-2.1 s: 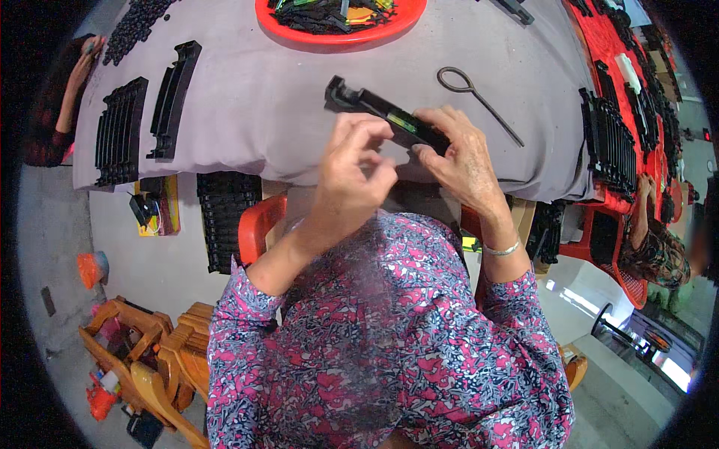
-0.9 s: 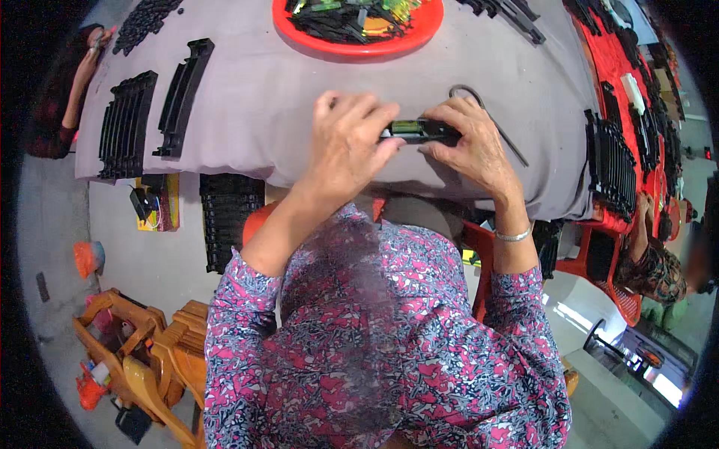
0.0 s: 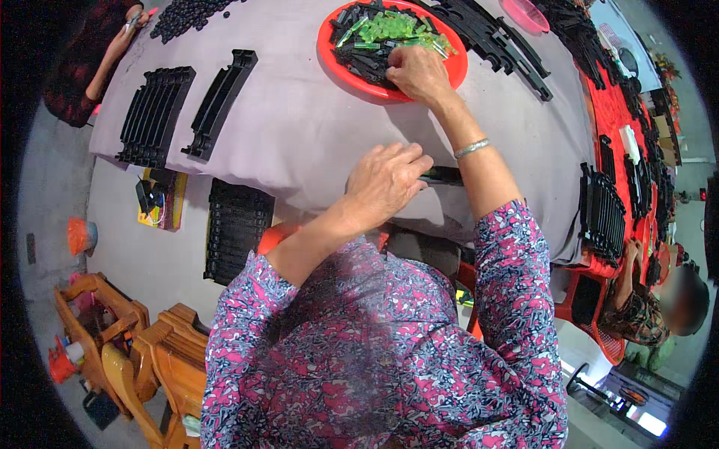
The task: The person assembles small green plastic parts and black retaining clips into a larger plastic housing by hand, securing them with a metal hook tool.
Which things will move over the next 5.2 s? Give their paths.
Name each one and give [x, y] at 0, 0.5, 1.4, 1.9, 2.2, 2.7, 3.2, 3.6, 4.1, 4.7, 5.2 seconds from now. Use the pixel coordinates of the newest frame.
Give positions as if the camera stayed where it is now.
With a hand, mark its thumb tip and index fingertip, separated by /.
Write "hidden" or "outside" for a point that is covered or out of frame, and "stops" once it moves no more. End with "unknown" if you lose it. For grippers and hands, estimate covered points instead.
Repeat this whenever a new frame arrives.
long black plastic housing: [431, 175] [422, 174] [418, 175] [412, 172] [409, 175] [409, 181] stops
small black retaining clip: hidden [415, 74] [428, 158] [434, 166] [424, 172] [425, 178] [428, 181] stops
left hand: [420, 187]/[427, 165] [421, 188]/[428, 160] [415, 159]/[419, 151] [403, 181]/[410, 148] [398, 187]/[399, 166] [404, 192]/[402, 171] [403, 195]/[403, 173] [404, 198]/[403, 172] [404, 199]/[410, 168] [404, 196]/[416, 164] [404, 198]/[417, 163]
right hand: [391, 68]/[394, 62] [419, 67]/[422, 67] [440, 165]/[444, 154] [451, 163]/[452, 163] [441, 165]/[444, 170] [442, 175]/[446, 174] [446, 175]/[451, 176] stops

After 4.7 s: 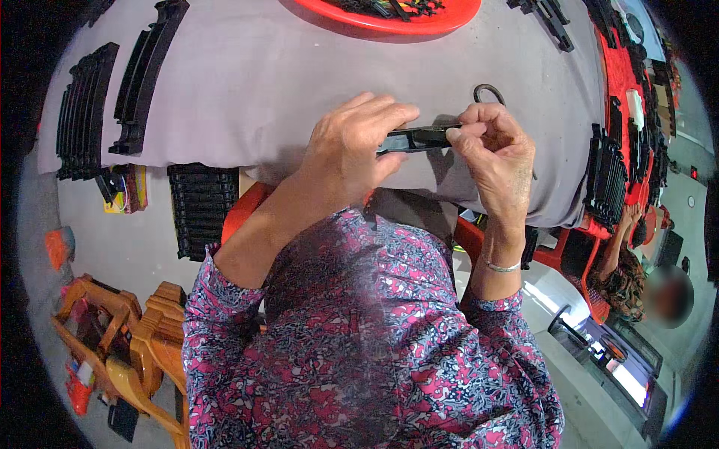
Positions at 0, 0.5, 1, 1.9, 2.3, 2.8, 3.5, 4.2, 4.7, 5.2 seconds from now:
left hand: [395, 153]/[412, 115] [395, 156]/[414, 114] [399, 155]/[417, 113] [402, 151]/[419, 110] [400, 150]/[416, 110] [401, 152]/[415, 110] [387, 153]/[411, 141] [380, 152]/[405, 137] [380, 153]/[400, 136] [384, 151]/[399, 133]
right hand: [451, 134]/[460, 125] [453, 130]/[458, 129] [450, 130]/[460, 129] [451, 127]/[461, 126] [449, 127]/[457, 129] [450, 124]/[459, 127] [446, 125]/[455, 126] [446, 123]/[458, 120] [426, 123]/[425, 116] [425, 119]/[422, 110]

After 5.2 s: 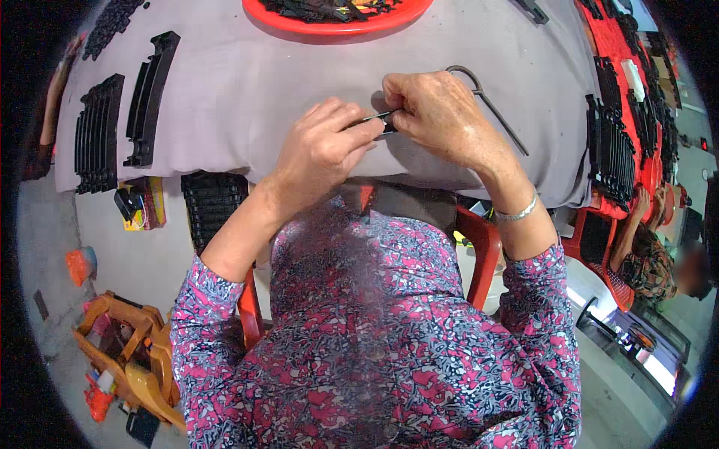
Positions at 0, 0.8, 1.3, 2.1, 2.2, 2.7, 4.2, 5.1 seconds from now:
long black plastic housing: [380, 122] [404, 118] [403, 118] [403, 118] [403, 118] [399, 122] [393, 127] [392, 125]
metal hook tool with loop handle: [483, 89] [483, 89] [483, 89] [472, 93] [497, 90] [525, 99] [502, 94] [508, 95]
left hand: [367, 145]/[377, 126] [389, 137]/[401, 121] [388, 135]/[402, 119] [388, 134]/[401, 119] [390, 134]/[403, 120] [395, 141]/[406, 119] stops
right hand: [402, 110]/[398, 102] [489, 97]/[494, 88] [495, 99]/[496, 91] [466, 78]/[469, 71] [484, 72]/[485, 68] [583, 54]/[554, 82] [539, 67]/[497, 104] [537, 68]/[497, 104]

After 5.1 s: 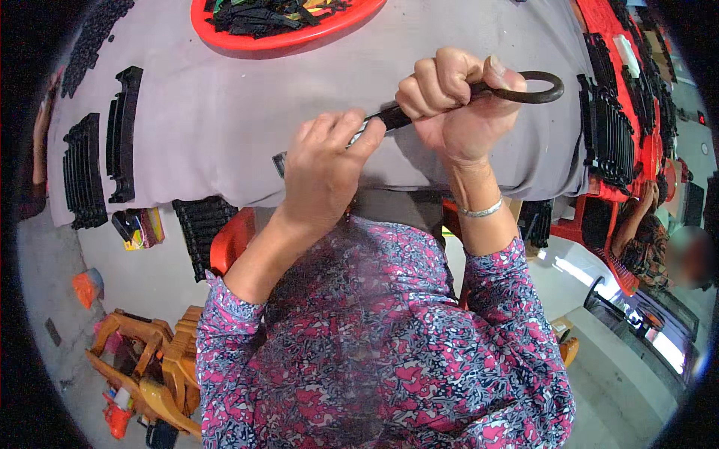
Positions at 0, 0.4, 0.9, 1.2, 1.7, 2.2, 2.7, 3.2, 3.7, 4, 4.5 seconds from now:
metal hook tool with loop handle: [472, 91] [469, 93] [473, 93] [466, 98] [473, 98] [466, 102] [474, 99] [409, 91] [450, 82] [474, 77] [472, 80]
right hand: [508, 53]/[466, 99] [499, 57]/[461, 101] [507, 62]/[464, 99] [488, 61]/[456, 105] [510, 64]/[467, 104] [486, 70]/[456, 109] [503, 64]/[461, 105] [367, 89]/[383, 92] [478, 40]/[441, 85] [502, 41]/[466, 84] [496, 43]/[463, 87]

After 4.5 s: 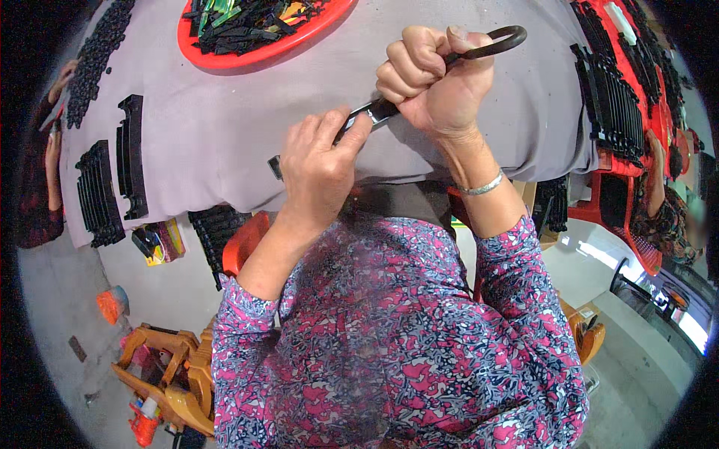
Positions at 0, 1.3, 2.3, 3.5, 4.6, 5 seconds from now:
long black plastic housing: [352, 122] [353, 126] [353, 119] [359, 136] stops
metal hook tool with loop handle: [446, 61] [453, 68] [460, 50] [512, 111] [454, 83] [450, 80]
left hand: [351, 136]/[364, 118] [350, 135]/[362, 119] [329, 144]/[338, 105] [343, 158]/[349, 123] [347, 164]/[361, 141] [350, 163]/[362, 144]
right hand: [463, 20]/[442, 71] [477, 30]/[449, 75] [443, 45]/[436, 46] [559, 60]/[531, 118] [484, 35]/[476, 85] [475, 34]/[469, 81]

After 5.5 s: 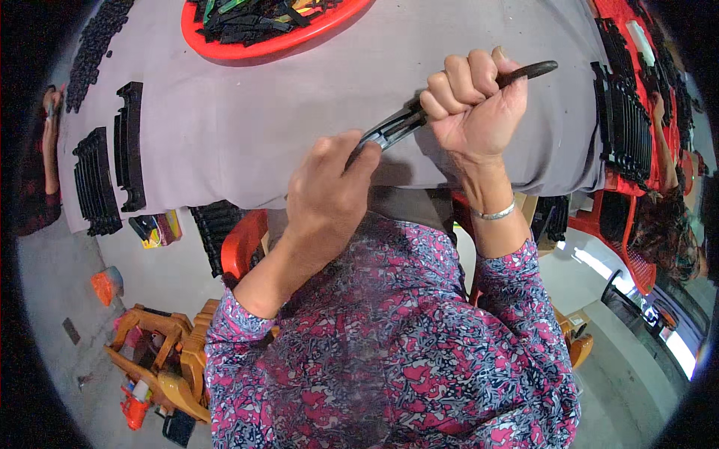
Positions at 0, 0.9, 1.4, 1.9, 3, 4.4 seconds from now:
long black plastic housing: [368, 143] [367, 142] [369, 142] [360, 142] [131, 132] [109, 164]
metal hook tool with loop handle: [470, 91] [470, 91] [471, 92] [522, 81] [468, 80] [470, 80]
pair of long black plastic housings: [128, 146] [128, 146] [128, 146] [128, 146] [128, 146] [110, 166]
left hand: [362, 165]/[373, 148] [362, 164]/[371, 146] [363, 164]/[374, 146] [352, 161]/[359, 140] [164, 145]/[152, 143] [141, 157]/[114, 152]
right hand: [502, 49]/[488, 95] [503, 49]/[489, 94] [501, 49]/[489, 94] [557, 54]/[537, 86] [474, 36]/[469, 54] [477, 39]/[474, 53]

